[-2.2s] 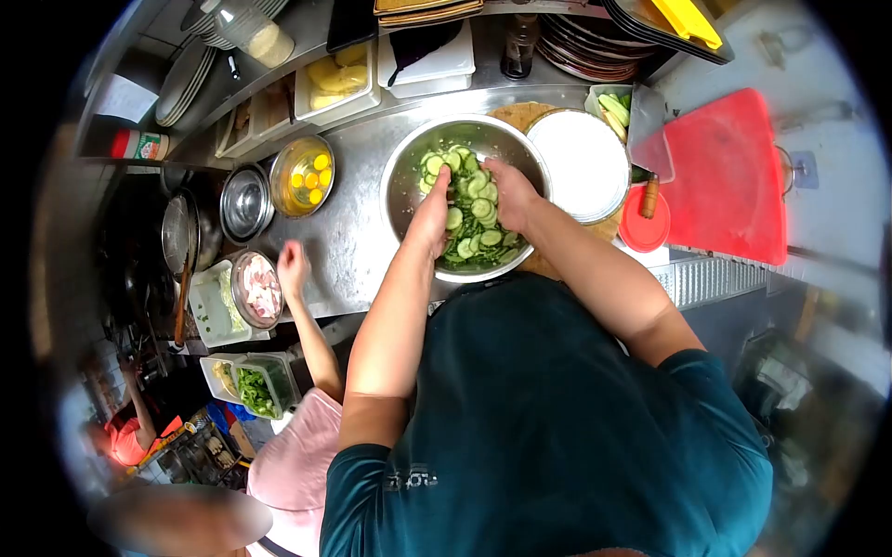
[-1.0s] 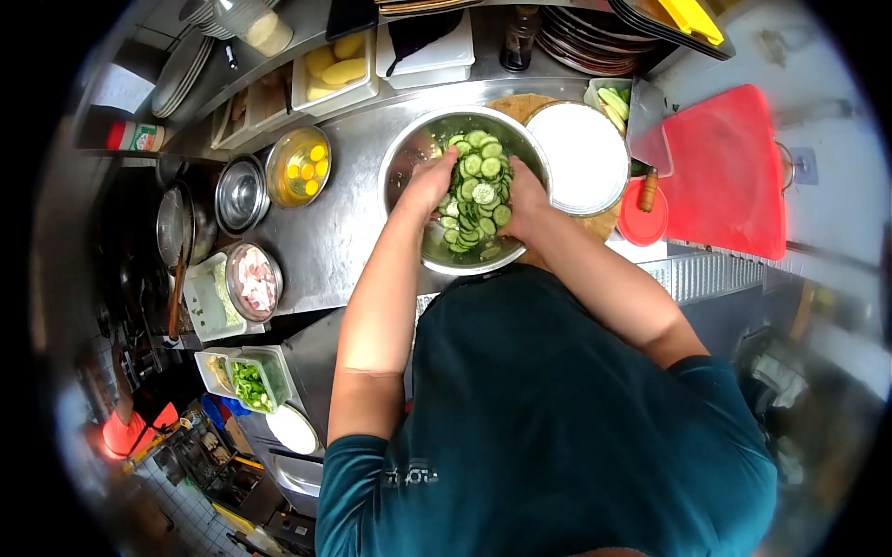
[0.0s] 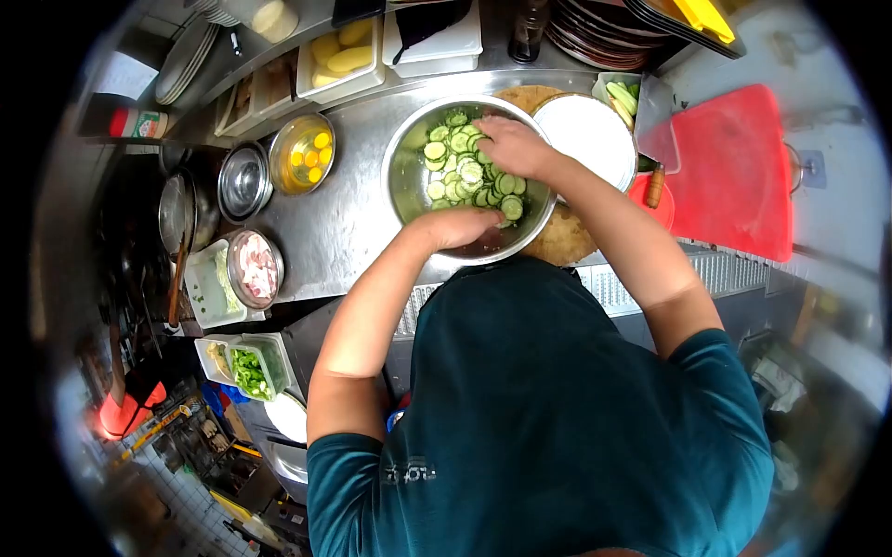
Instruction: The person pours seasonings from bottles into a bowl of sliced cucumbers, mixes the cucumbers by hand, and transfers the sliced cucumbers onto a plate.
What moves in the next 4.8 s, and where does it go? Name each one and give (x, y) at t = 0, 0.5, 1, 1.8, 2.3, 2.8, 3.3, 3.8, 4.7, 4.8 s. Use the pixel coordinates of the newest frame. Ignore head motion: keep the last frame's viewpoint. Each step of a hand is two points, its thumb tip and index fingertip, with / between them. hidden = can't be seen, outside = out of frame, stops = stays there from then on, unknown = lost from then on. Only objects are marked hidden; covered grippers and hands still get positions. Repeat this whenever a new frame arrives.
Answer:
left hand: (503, 220)/(502, 236) (432, 152)/(451, 159) (451, 140)/(428, 135) (450, 129)/(485, 142) (452, 150)/(479, 156) (427, 132)/(422, 145) (418, 136)/(440, 140) (425, 153)/(463, 161) (426, 141)/(434, 156) (442, 152)/(457, 166)
right hand: (482, 143)/(480, 122) (476, 133)/(472, 145) (505, 134)/(497, 136) (489, 123)/(470, 134) (483, 139)/(463, 151) (484, 118)/(475, 130) (485, 126)/(482, 129) (479, 134)/(461, 151) (507, 132)/(486, 146) (498, 143)/(478, 158)

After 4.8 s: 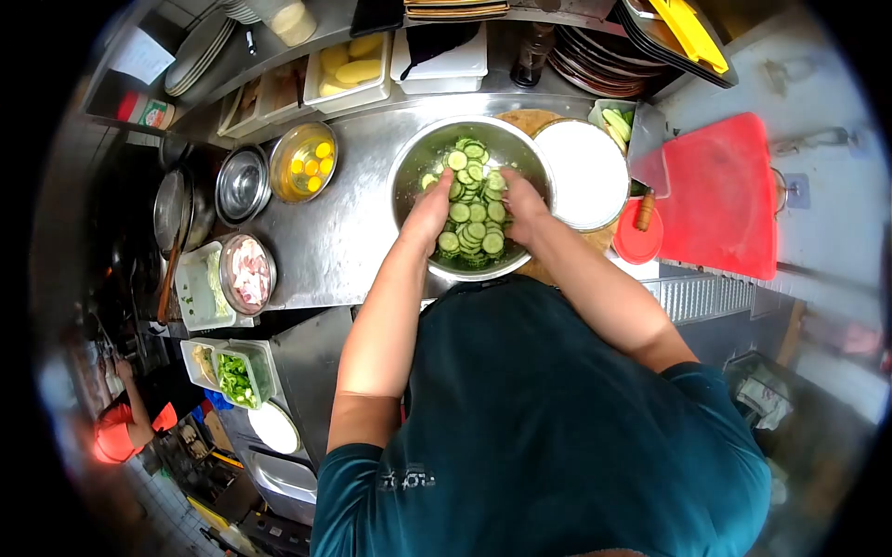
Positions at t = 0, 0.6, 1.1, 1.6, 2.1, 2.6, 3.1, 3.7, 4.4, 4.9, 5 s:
left hand: (446, 169)/(458, 184) (471, 154)/(447, 148) (448, 153)/(429, 161) (446, 157)/(474, 168) (451, 186)/(446, 164) (454, 180)/(450, 171) (456, 181)/(453, 170) (465, 192)/(463, 183) (464, 224)/(464, 190) (355, 84)/(325, 68) (298, 41)/(255, 45)
right hand: (501, 163)/(480, 177) (509, 154)/(494, 164) (502, 146)/(495, 149) (480, 164)/(462, 167) (493, 177)/(482, 163) (494, 175)/(489, 152) (486, 177)/(487, 169) (683, 474)/(689, 485) (521, 192)/(527, 185) (505, 227)/(492, 171) (505, 230)/(492, 174)

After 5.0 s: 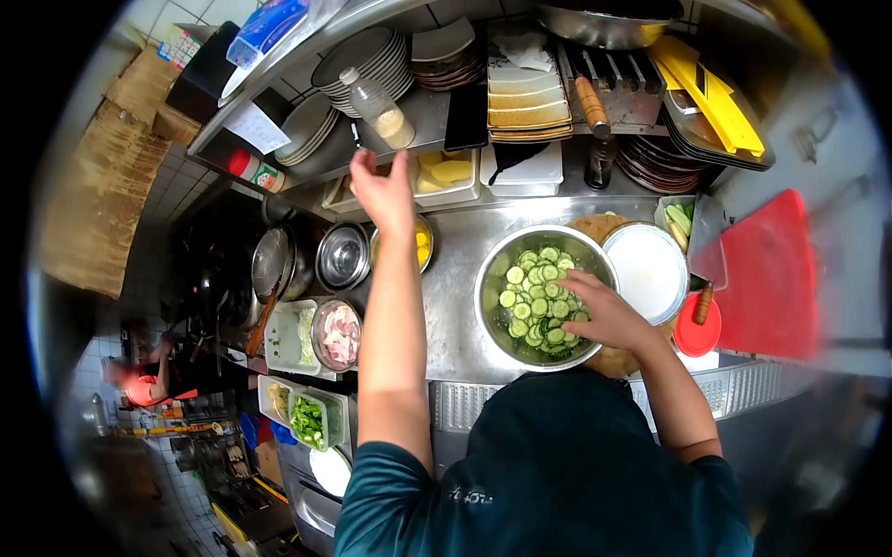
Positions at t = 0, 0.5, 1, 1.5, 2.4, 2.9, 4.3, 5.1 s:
clear plastic seasoning bottle: (379, 110) (373, 108) (431, 167) (430, 258) (450, 254) (466, 288) (451, 281) (444, 291)
left hand: (403, 154)/(366, 151) (401, 108)/(358, 115) (426, 190)/(432, 150) (445, 272)/(471, 246) (471, 267)/(486, 248) (495, 294)/(498, 284) (467, 288)/(471, 280) (457, 297)/(463, 288)
right hand: (568, 330)/(561, 282) (574, 333)/(570, 292) (605, 292)/(602, 255) (624, 284)/(621, 245) (635, 302)/(632, 262) (636, 304)/(632, 263) (553, 321)/(541, 286) (553, 302)/(554, 285)

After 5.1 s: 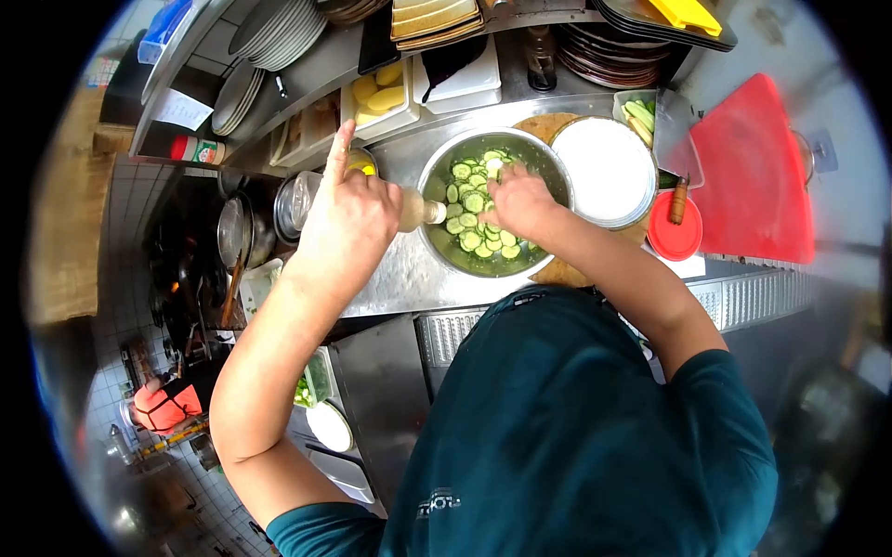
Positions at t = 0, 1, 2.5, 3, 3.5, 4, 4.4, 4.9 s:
clear plastic seasoning bottle: (360, 207) (359, 194) (301, 45) stops
left hand: (364, 208)/(369, 198) (364, 200)/(362, 185) (307, 54)/(274, 67) (487, 201)/(473, 183) (453, 176)/(455, 178) (457, 179)/(492, 177) (459, 199)/(477, 211) (459, 171)/(442, 167)
right hand: (498, 207)/(497, 189) (509, 193)/(502, 186) (504, 196)/(519, 185) (521, 178)/(519, 194) (509, 142)/(509, 152) (482, 149)/(478, 169) (515, 171)/(508, 188) (513, 145)/(516, 157)

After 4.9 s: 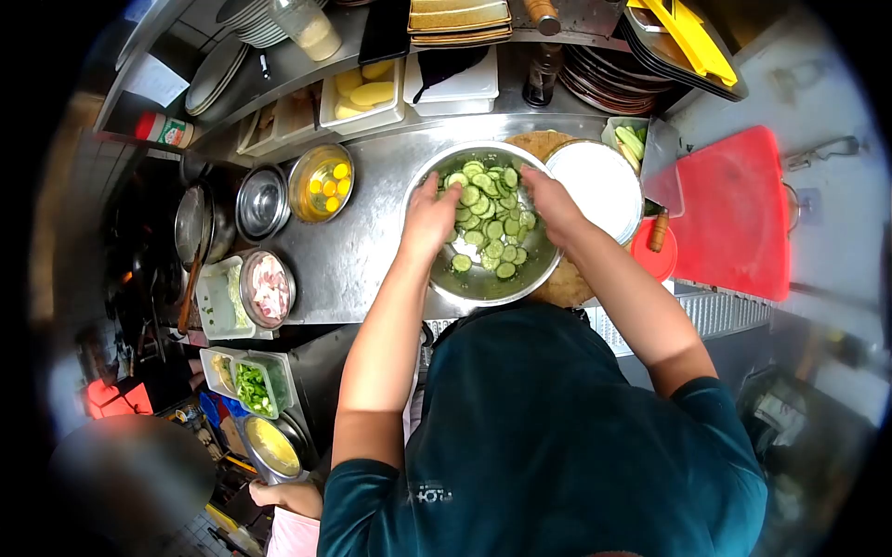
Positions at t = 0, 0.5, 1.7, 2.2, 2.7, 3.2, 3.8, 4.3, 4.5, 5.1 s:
pile of cucumber slices: (486, 214) (488, 229) (483, 224) (484, 230) (486, 231) (488, 223) (495, 234) (490, 228) (492, 239) (489, 240)
left hand: (454, 185)/(432, 177) (450, 176)/(478, 188) (445, 182)/(475, 185) (462, 218)/(474, 215) (470, 218)/(467, 218) (465, 229)/(436, 190) (475, 223)/(467, 199) (450, 205)/(437, 168) (483, 196)/(483, 177) (479, 274)/(484, 263)
right hand: (517, 165)/(513, 176) (505, 171)/(486, 189) (480, 174)/(462, 188) (497, 203)/(488, 210) (491, 214)/(489, 205) (524, 206)/(517, 179) (511, 198)/(493, 168) (511, 185)/(508, 163) (490, 177)/(484, 182) (503, 258)/(494, 212)

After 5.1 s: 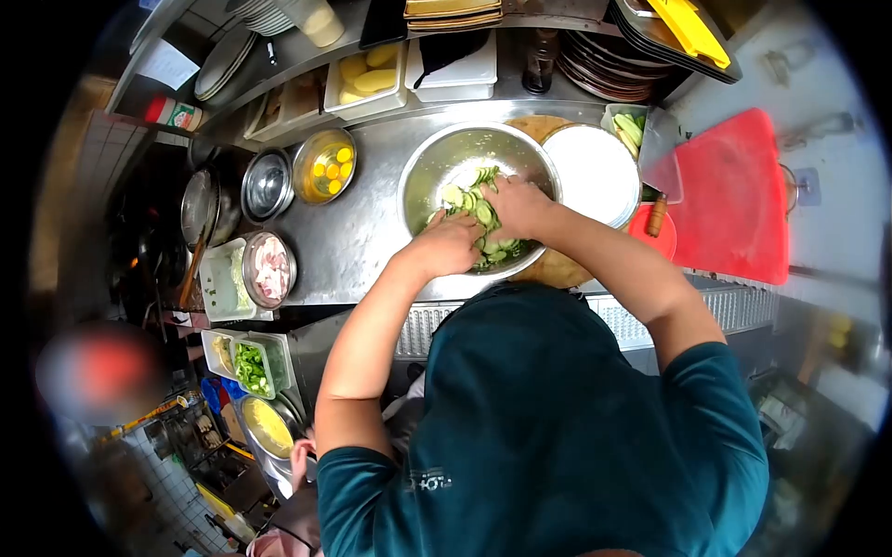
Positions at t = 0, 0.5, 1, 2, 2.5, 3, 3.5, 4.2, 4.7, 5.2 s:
large steel mixing bowl: (479, 199) (479, 199) (473, 192) (534, 130) (533, 121) (532, 120) (535, 116) (540, 117) (549, 121) (538, 117)
pile of cucumber slices: (484, 217) (481, 222) (476, 210) (525, 150) (535, 142) (543, 137) stops
left hand: (472, 249)/(478, 239) (400, 202)/(393, 193) (425, 240)/(428, 229) (508, 188)/(506, 176) (508, 181)/(506, 167) (508, 177)/(504, 167) (513, 174)/(510, 163) (514, 177)/(512, 163) (524, 182)/(521, 168) (515, 180)/(512, 163)
right hand: (497, 236)/(490, 191) (478, 166)/(491, 168) (483, 255)/(470, 243) (554, 169)/(547, 137) (589, 175)/(588, 154) (608, 176)/(611, 161) (556, 240)/(552, 237) (586, 181)/(599, 142) (567, 173)/(572, 147) (593, 184)/(599, 154)

